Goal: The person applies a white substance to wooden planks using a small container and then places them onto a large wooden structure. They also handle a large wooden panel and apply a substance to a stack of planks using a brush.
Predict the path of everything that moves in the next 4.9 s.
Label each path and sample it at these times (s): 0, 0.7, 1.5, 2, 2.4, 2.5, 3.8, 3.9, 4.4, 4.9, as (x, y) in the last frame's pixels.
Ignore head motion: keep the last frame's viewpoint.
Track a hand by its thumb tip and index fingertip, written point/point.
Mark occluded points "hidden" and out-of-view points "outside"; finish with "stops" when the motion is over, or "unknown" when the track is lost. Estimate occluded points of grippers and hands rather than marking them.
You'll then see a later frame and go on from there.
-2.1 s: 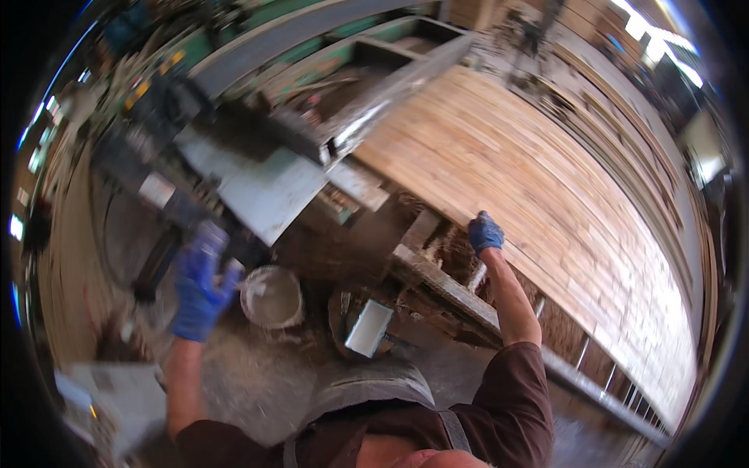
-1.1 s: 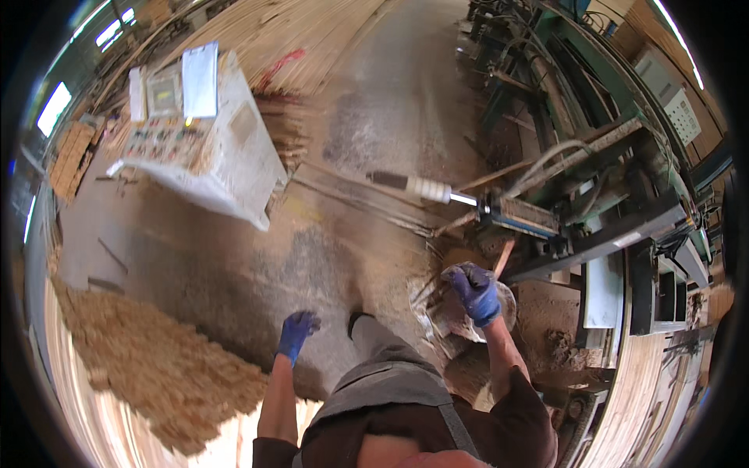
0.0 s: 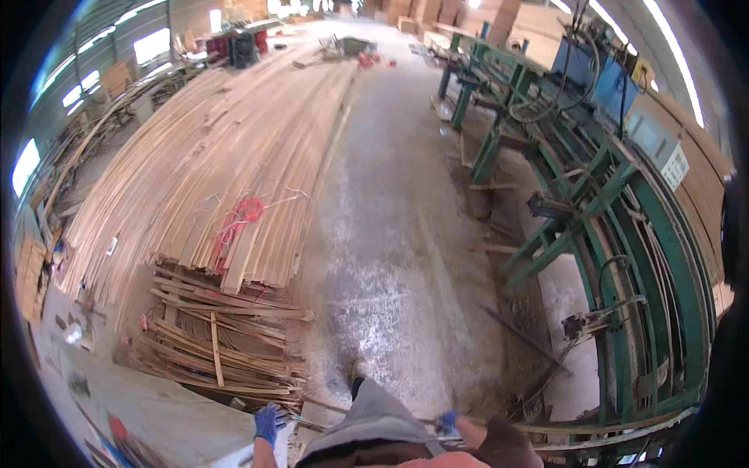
left hand: (275, 403)/(281, 405) (291, 228)/(293, 232) (326, 147)/(325, 150) (339, 100)/(341, 102) (348, 84)/(349, 85) (347, 80)/(349, 81) (387, 63)/(388, 63) (390, 63)/(390, 63) (414, 54)/(414, 56) (426, 62)/(424, 62)
right hand: (435, 423)/(436, 426) (410, 267)/(411, 275) (392, 142)/(392, 146) (391, 109)/(391, 111) (390, 84)/(390, 86) (390, 82)/(389, 84) (417, 53)/(418, 55) (419, 55)/(420, 57) (457, 64)/(456, 67) (470, 68)/(470, 71)

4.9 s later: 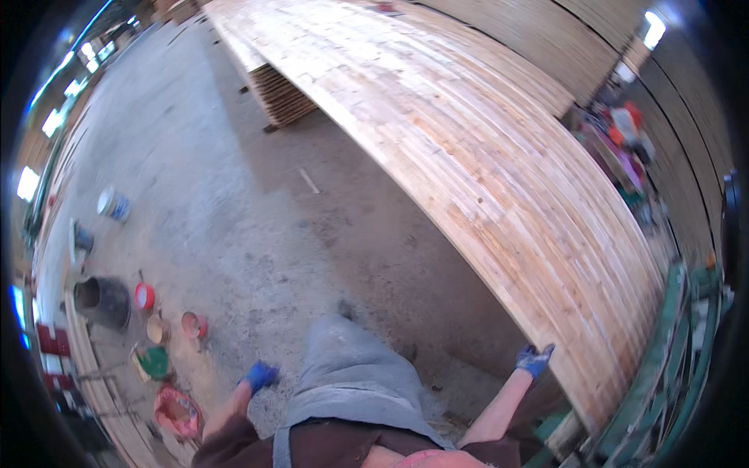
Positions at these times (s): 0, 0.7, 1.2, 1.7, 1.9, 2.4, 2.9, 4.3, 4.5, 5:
large glued wooden panel: (451, 146) (444, 74) (407, 72) (390, 59) (391, 42) (434, 55) (474, 76) (478, 106) (475, 105) (484, 105)
left hand: (281, 377)/(275, 375) (424, 177)/(426, 188) (387, 169)/(388, 177) (340, 146)/(342, 155) (305, 142)/(309, 148) (316, 138)/(318, 148) (384, 127)/(393, 142) (389, 122)/(390, 138) (387, 126)/(389, 142) (387, 129)/(390, 146)
right hand: (555, 343)/(548, 336) (549, 338)/(541, 337) (511, 281)/(501, 280) (437, 204)/(426, 204) (420, 166)/(411, 167) (426, 164)/(419, 165) (448, 225)/(446, 216) (491, 208)/(479, 212) (487, 214)/(476, 219) (486, 216)/(478, 218)

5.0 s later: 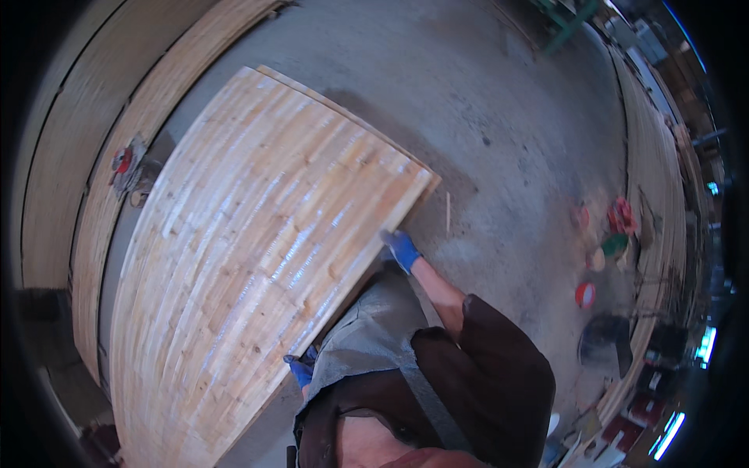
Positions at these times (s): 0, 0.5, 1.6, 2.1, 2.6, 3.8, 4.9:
large glued wooden panel: (240, 263) (216, 276) (310, 148) stops
red handled scoop of putty: (579, 215) (579, 215) (579, 215) (579, 215) (579, 215) (579, 215) (555, 136)
left hand: (280, 357)/(293, 345) (283, 361)/(296, 347) (375, 308)/(381, 304) (568, 193)/(565, 190) (570, 165)/(567, 164) (584, 164)/(578, 158) (593, 140)/(588, 147)
right hand: (380, 231)/(378, 238) (381, 234)/(381, 239) (443, 273)/(440, 283) (525, 215)/(521, 215) (562, 290)/(557, 292) (583, 210)/(587, 209) (591, 144)/(590, 149)

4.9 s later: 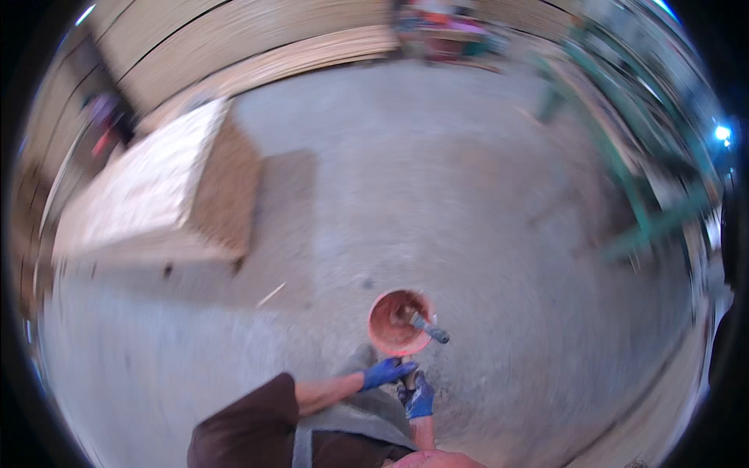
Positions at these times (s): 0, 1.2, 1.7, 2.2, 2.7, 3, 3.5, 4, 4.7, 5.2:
red handled scoop of putty: (401, 323) (437, 202) (449, 185) (429, 191) (411, 212) (388, 243) (383, 296) stops
putty knife with dark handle: (426, 326) (455, 194) (461, 175) (446, 153) (396, 161) (382, 160) (371, 141) (365, 137) (357, 138) (363, 129)
left hand: (415, 367)/(411, 371) (451, 221)/(453, 226) (477, 196)/(479, 200) (466, 176)/(470, 177) (431, 183)/(435, 184) (405, 221)/(409, 222) (401, 272)/(407, 280) (401, 270)/(408, 281) stops
right hand: (422, 373)/(411, 375) (467, 191)/(466, 185) (477, 178)/(473, 171) (453, 148)/(450, 151) (399, 146)/(402, 155) (384, 151)/(385, 158) (381, 138)/(373, 136) (374, 135)/(367, 133) (365, 136)/(358, 135) (371, 128)/(365, 127)

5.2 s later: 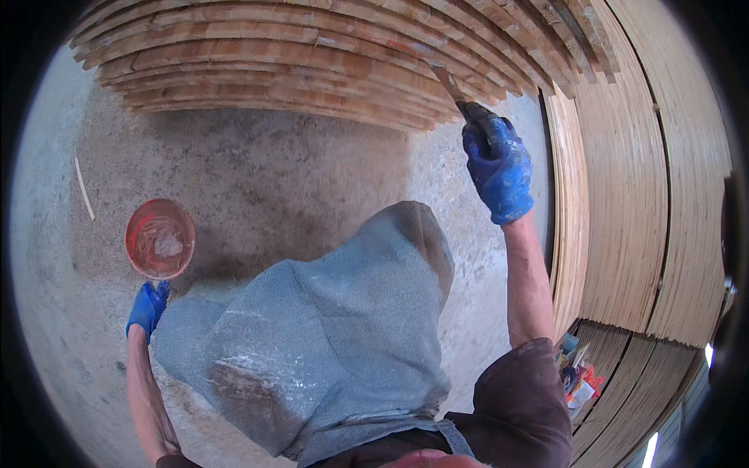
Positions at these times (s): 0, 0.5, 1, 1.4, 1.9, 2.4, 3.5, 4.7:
putty knife with dark handle: (461, 104) (412, 96) (412, 76) (448, 90) (448, 97) (406, 133) (480, 115) (468, 100)
right hand: (468, 129)/(469, 108) (428, 123)/(426, 99) (426, 108)/(422, 87) (460, 117)/(458, 94) (475, 118)/(446, 115) (437, 147)/(416, 150) (488, 142)/(485, 118) (472, 128)/(469, 103)

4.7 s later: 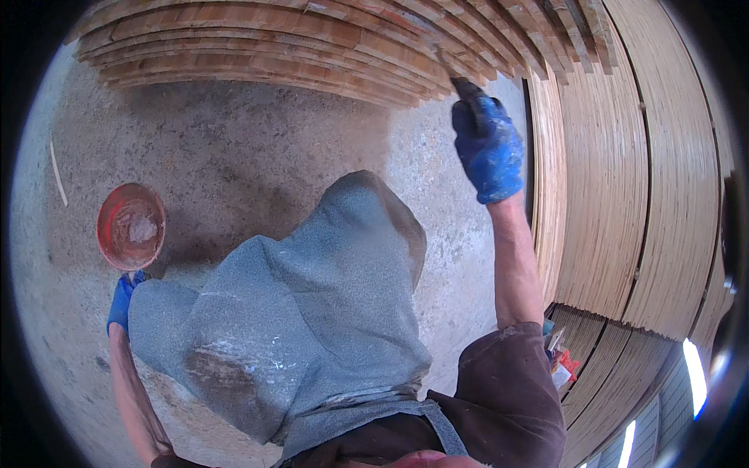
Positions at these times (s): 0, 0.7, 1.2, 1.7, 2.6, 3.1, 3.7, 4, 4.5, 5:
putty knife with dark handle: (459, 82) (426, 72) (423, 52) (442, 57) (410, 73) (431, 90) (398, 96) (463, 72) (451, 61) (447, 61)
left hand: (138, 274)/(140, 272) (139, 276)/(136, 277) (139, 273)/(139, 273) (138, 274)/(138, 273) (135, 283)/(137, 278) (133, 283)/(133, 277) (130, 283)/(136, 277) (125, 284)/(134, 286) (131, 286)/(135, 281) (140, 276)/(140, 278)
right hand: (460, 109)/(459, 84) (429, 102)/(426, 73) (429, 82)/(427, 62) (449, 83)/(449, 63) (420, 104)/(416, 76) (435, 121)/(436, 90) (415, 131)/(413, 96) (461, 102)/(465, 79) (454, 92)/(456, 67) (447, 91)/(447, 67)

